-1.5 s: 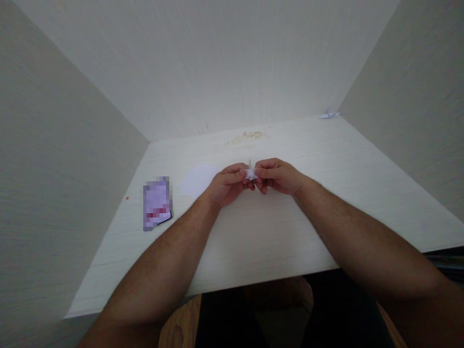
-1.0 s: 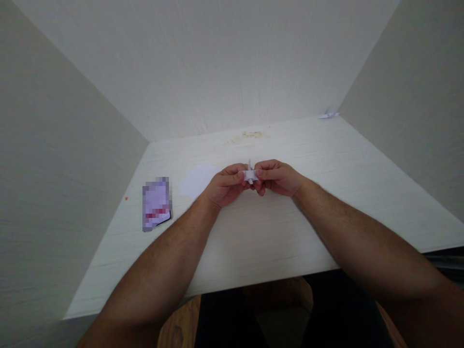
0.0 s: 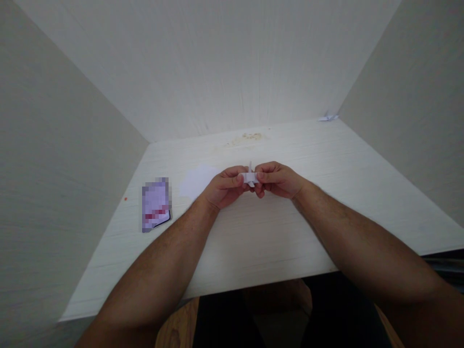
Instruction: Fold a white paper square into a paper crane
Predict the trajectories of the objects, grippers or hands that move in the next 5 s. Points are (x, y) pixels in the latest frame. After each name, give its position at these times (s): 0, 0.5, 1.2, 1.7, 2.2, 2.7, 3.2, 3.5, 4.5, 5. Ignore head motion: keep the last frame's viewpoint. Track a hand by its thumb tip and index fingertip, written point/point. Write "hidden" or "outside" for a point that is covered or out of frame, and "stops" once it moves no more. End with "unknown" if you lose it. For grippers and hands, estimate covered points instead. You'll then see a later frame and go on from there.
white paper crane: (250, 178) (249, 174) (251, 172) (248, 164) (249, 168) (250, 171) (249, 173) (249, 173) (249, 168) (249, 162)
left hand: (245, 177)/(246, 185) (242, 173)/(243, 180) (238, 174)/(241, 182) (237, 163)/(234, 170) (248, 167)/(242, 169) (249, 170)/(244, 170) (247, 173)/(242, 176) (246, 173)/(243, 177) (240, 166)/(236, 172) (236, 162)/(232, 168)
right hand: (257, 176)/(259, 184) (260, 173)/(260, 183) (268, 169)/(269, 177) (259, 163)/(260, 166) (253, 167)/(257, 168) (251, 169)/(256, 171) (254, 171)/(259, 174) (255, 171)/(258, 174) (260, 163)/(264, 169) (264, 156)/(269, 160)

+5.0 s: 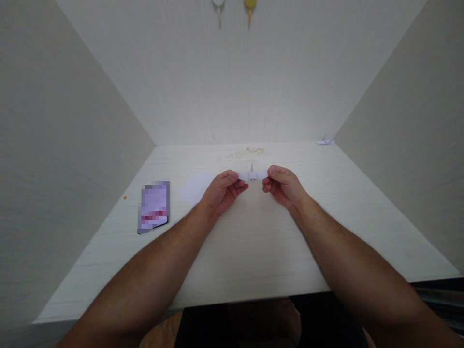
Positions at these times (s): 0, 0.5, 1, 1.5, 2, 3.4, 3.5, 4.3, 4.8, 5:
white paper crane: (252, 175) (249, 169) (255, 170) (286, 149) hidden (311, 141) (311, 141) (309, 141) (304, 141) (303, 142)
left hand: (240, 174)/(235, 179) (240, 172)/(236, 175) (246, 171)/(245, 174) (250, 175)/(248, 178) stops
right hand: (267, 171)/(270, 175) (262, 170)/(267, 173) (263, 170)/(266, 175) (297, 150)/(298, 155) unknown

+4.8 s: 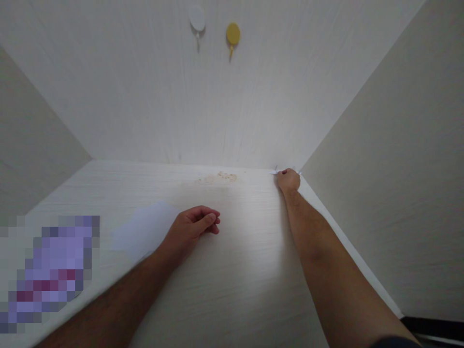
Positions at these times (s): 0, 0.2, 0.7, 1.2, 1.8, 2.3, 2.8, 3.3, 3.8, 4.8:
white paper square: (143, 229) (143, 229) (143, 229) (143, 229) (143, 229) (143, 229) (143, 229) (157, 233) (165, 229) (215, 224)
left hand: (218, 215)/(217, 217) (217, 215)/(217, 217) (218, 214)/(217, 217) (218, 215)/(217, 217) (224, 227)/(220, 230) (159, 216)/(160, 218) (171, 232)/(160, 230) (171, 241)/(161, 227) (161, 236)/(163, 233) (194, 232)/(191, 233)
right hand: (281, 173)/(281, 174) (279, 173)/(280, 175) (282, 182)/(281, 183) (280, 183)/(279, 183) (232, 219)/(232, 220) (234, 215)/(234, 215) (231, 216)/(237, 223) (230, 216)/(237, 223) (231, 215)/(237, 222) (226, 217)/(234, 222)

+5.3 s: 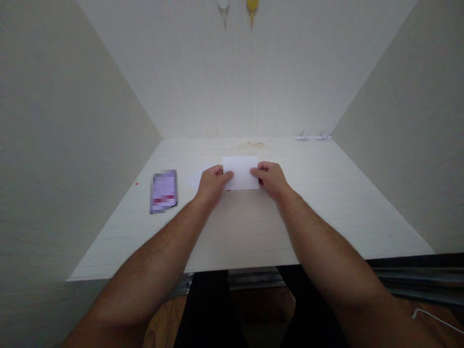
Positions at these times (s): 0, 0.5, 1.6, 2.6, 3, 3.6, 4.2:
white paper square: (240, 173) (234, 169) (237, 187) (241, 189) (241, 190) (243, 190) (243, 174)
right hand: (250, 169)/(255, 174) (250, 176)/(248, 166) (246, 176)/(250, 178) (247, 176)/(251, 177) (247, 176)/(250, 177) (248, 175)/(251, 176) (254, 165)/(257, 167)

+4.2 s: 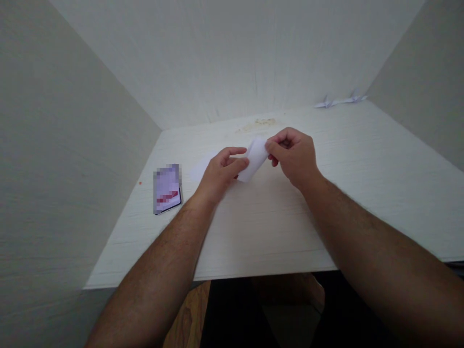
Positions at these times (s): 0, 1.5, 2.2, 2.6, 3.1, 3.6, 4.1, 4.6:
left hand: (249, 161)/(245, 155) (242, 156)/(235, 160) (245, 151)/(239, 150) (245, 151)/(239, 153) stops
right hand: (266, 145)/(271, 148) (253, 160)/(259, 160) (254, 155)/(260, 158) (253, 157)/(260, 160) stops

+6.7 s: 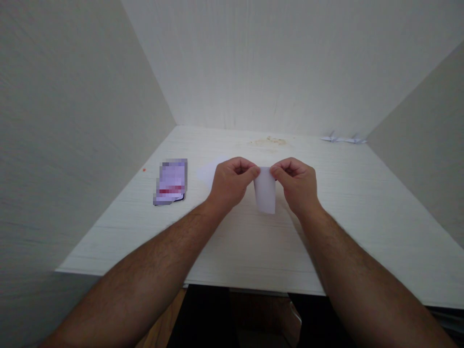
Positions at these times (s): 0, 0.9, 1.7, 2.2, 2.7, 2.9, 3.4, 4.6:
white paper square: (265, 189) (267, 187) (268, 183) (269, 182) (272, 179) (272, 177) (275, 176) (265, 167)
left hand: (262, 169)/(255, 173) (264, 173)/(257, 183) (266, 177)/(257, 184) (268, 177)/(257, 192) (266, 180)/(261, 191) (267, 181)/(261, 190) (267, 184)/(263, 191) (250, 169)/(248, 170)
right hand: (270, 168)/(273, 174) (273, 166)/(276, 171) (278, 164)/(281, 170) (279, 161)/(282, 167) (281, 157)/(285, 166) (283, 155)/(286, 166) (286, 154)/(289, 166) (276, 168)/(281, 164)

